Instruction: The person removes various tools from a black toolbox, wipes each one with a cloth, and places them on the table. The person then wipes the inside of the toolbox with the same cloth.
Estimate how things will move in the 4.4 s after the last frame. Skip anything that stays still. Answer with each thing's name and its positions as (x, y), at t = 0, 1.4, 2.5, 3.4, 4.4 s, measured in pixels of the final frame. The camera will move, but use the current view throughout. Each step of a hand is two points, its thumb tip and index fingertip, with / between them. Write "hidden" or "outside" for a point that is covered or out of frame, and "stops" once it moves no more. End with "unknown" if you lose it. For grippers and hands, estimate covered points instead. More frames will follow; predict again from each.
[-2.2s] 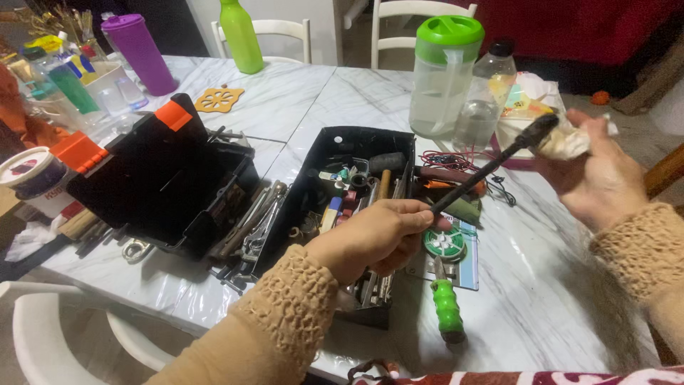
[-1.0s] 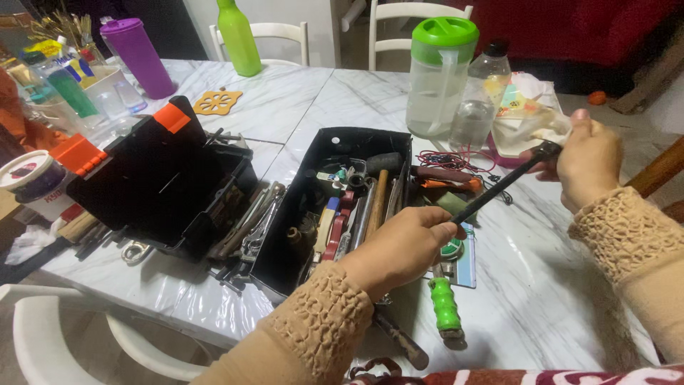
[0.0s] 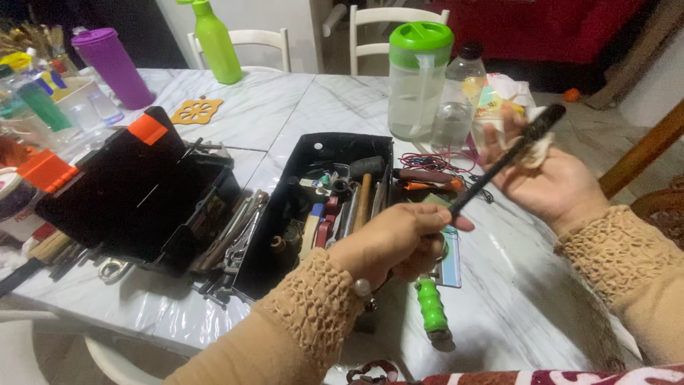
black T-handle socket wrench: (457, 205) (532, 254) (514, 284) (516, 276) (453, 214)
stained white cloth: (531, 144) (551, 272) (583, 348) (497, 334) (481, 116)
left hand: (443, 215)/(467, 228) (521, 259)/(532, 260) (513, 336)/(505, 354) (485, 299)/(486, 314) (464, 219)/(472, 212)
right hand: (536, 133)/(518, 114) (533, 260)/(521, 270) (584, 349)/(571, 356) (506, 352)/(506, 346) (463, 149)/(451, 142)

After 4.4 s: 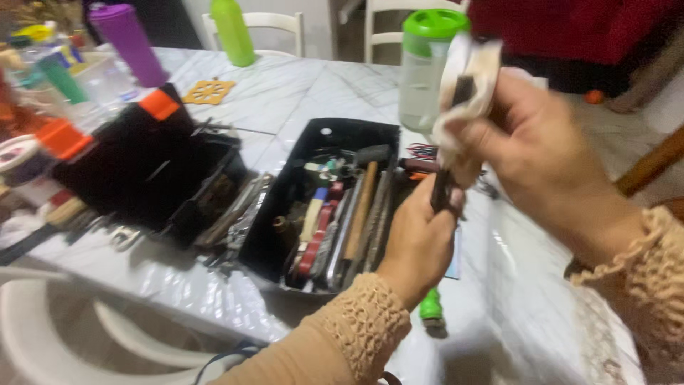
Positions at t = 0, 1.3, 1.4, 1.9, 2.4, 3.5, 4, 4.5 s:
black T-handle socket wrench: (442, 187) outside outside outside (75, 148) (132, 159) hidden hidden
stained white cloth: (470, 91) outside outside outside (45, 160) (93, 244) (256, 280) (398, 283)
left hand: (454, 194)/(463, 190) outside outside outside (64, 172)/(78, 169) (123, 193)/(135, 186) (197, 166)/(213, 161) (299, 194)/(300, 192)
right hand: (452, 122)/(442, 116) outside outside outside (46, 153)/(41, 160) (84, 241)/(101, 239) (259, 268)/(255, 262) (407, 271)/(386, 270)

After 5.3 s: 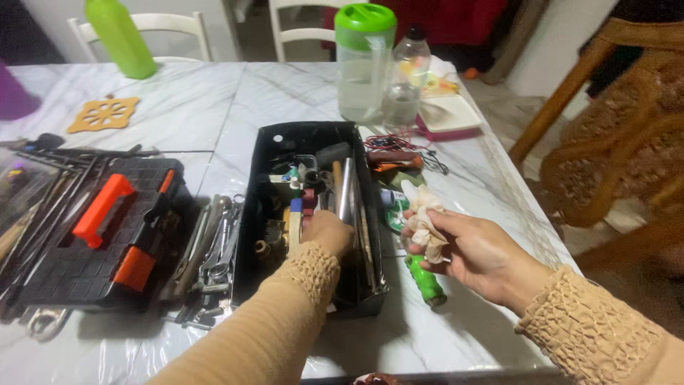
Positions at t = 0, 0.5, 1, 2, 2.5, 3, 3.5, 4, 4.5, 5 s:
stained white cloth: (424, 222) (419, 210) (430, 217) (469, 93) (474, 164) (478, 227) (500, 299) (524, 269) (514, 257) (465, 241)
silver L-shaped socket wrench: (344, 203) (389, 217) (391, 226) (553, 202) (639, 182) (537, 198) (496, 225) (463, 254) (478, 253) (484, 275)
left hand: (349, 231)/(331, 228) (363, 245)/(346, 236) (360, 253)/(347, 255) (438, 219)/(457, 236) (470, 212)/(476, 231) (465, 190)/(446, 219) (472, 212)/(471, 235) (463, 267)/(453, 267) (467, 240)/(452, 231) (341, 220)/(331, 217)
right hand: (431, 214)/(408, 221) (430, 202)/(413, 202) (437, 210)/(420, 205) (480, 78)/(471, 83) (476, 129)/(463, 147) (479, 217)/(465, 224) (497, 290)/(488, 303) (519, 253)/(516, 278) (513, 242)/(504, 252) (475, 225)/(465, 235)

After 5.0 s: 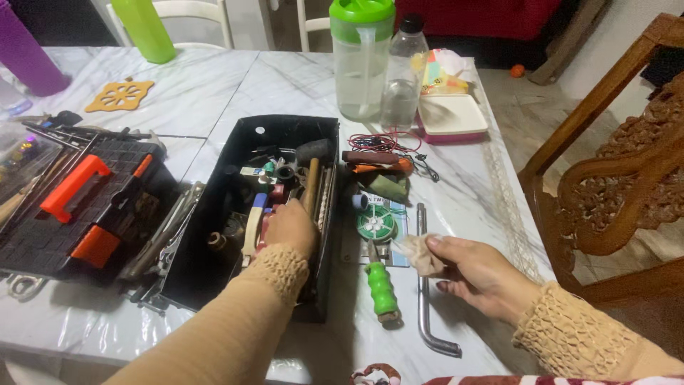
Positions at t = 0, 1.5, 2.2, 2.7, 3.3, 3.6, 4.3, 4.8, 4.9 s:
stained white cloth: (421, 255) (432, 200) (435, 299) (475, 134) (509, 186) (501, 166) (516, 190) (526, 196) (512, 251)
rubber mallet with wooden handle: (311, 187) (451, 175) (425, 188) (459, 217) (451, 234) (440, 219) (460, 224) (465, 243) (453, 245)
left hand: (304, 216)/(296, 211) (412, 204)/(428, 251) (428, 154)/(428, 166) (463, 202)/(459, 222) (454, 211)/(456, 232) (445, 196)/(443, 216) (471, 202)/(472, 226) (472, 237)/(468, 257) (459, 221)/(464, 239)
right hand: (433, 239)/(423, 248) (443, 177)/(424, 192) (429, 283)/(420, 290) (473, 135)/(468, 120) (492, 175)/(457, 171) (505, 164)/(489, 161) (510, 178)/(494, 183) (505, 192)/(498, 199) (503, 226)/(494, 233)

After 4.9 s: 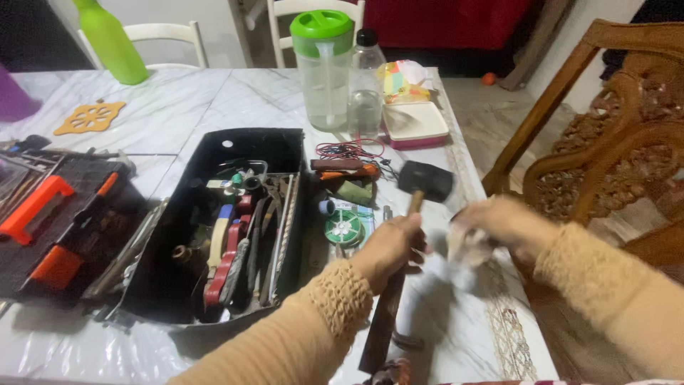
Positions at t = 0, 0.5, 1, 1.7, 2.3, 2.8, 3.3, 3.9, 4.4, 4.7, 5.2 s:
stained white cloth: (468, 244) (437, 290) (438, 293) (371, 226) (343, 219) (312, 81) (369, 191) (429, 185) (436, 230) (442, 228) (394, 223)
rubber mallet with wooden handle: (406, 241) (415, 249) (409, 257) (402, 267) stops
dark steel pincers: (256, 237) (256, 237) (256, 237) (248, 214) (215, 195) (243, 131) (317, 168) (397, 206) (380, 249) (382, 263) (373, 265)
left hand: (415, 218)/(422, 235) (422, 227)/(418, 230) (267, 223)/(261, 210) (250, 210)/(243, 201) (218, 173)/(219, 173) (272, 128)/(287, 134) (320, 149)/(334, 151) (388, 187)/(393, 196) (375, 221)/(376, 226) (374, 235)/(370, 235) (303, 216)/(301, 198)
right hand: (458, 220)/(452, 228) (419, 259)/(414, 268) (411, 265)/(412, 275) (374, 215)/(359, 208) (344, 204)/(339, 198) (319, 82)/(312, 72) (367, 179)/(367, 174) (444, 176)/(429, 172) (451, 219)/(441, 222) (451, 223)/(441, 218) (399, 218)/(394, 220)

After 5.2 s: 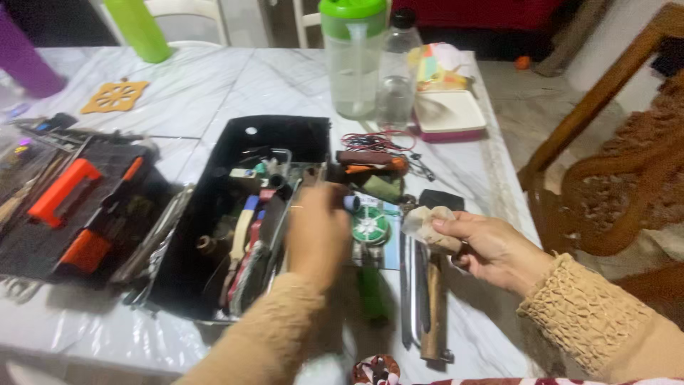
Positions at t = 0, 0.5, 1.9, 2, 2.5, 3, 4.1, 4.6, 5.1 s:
stained white cloth: (431, 228) (426, 200) (396, 215) (400, 215) (393, 203) (403, 62) (478, 180) (483, 220) (477, 264)
broad blade with worn gray handle: (256, 262) (266, 200) (386, 271) (386, 271) (386, 271) (386, 271) (386, 271) hidden hidden
large rusty pincers: (301, 213) (301, 213) (301, 214) (299, 215) (280, 181) (326, 113) (449, 195) (462, 214) (458, 208)
left hand: (336, 214)/(335, 195) (277, 215)/(262, 209) (293, 242)/(279, 233) (294, 234)/(276, 219) (270, 210)/(262, 212) (306, 165)/(305, 165) (420, 216)/(417, 226) (440, 225)/(440, 236) (442, 205)/(454, 221)
right hand: (438, 223)/(431, 224) (440, 190)/(435, 189) (408, 207)/(403, 204) (409, 207)/(405, 207) (406, 193)/(399, 193) (408, 51)/(398, 46) (493, 166)/(473, 171) (492, 210)/(477, 227) (474, 253)/(476, 262)

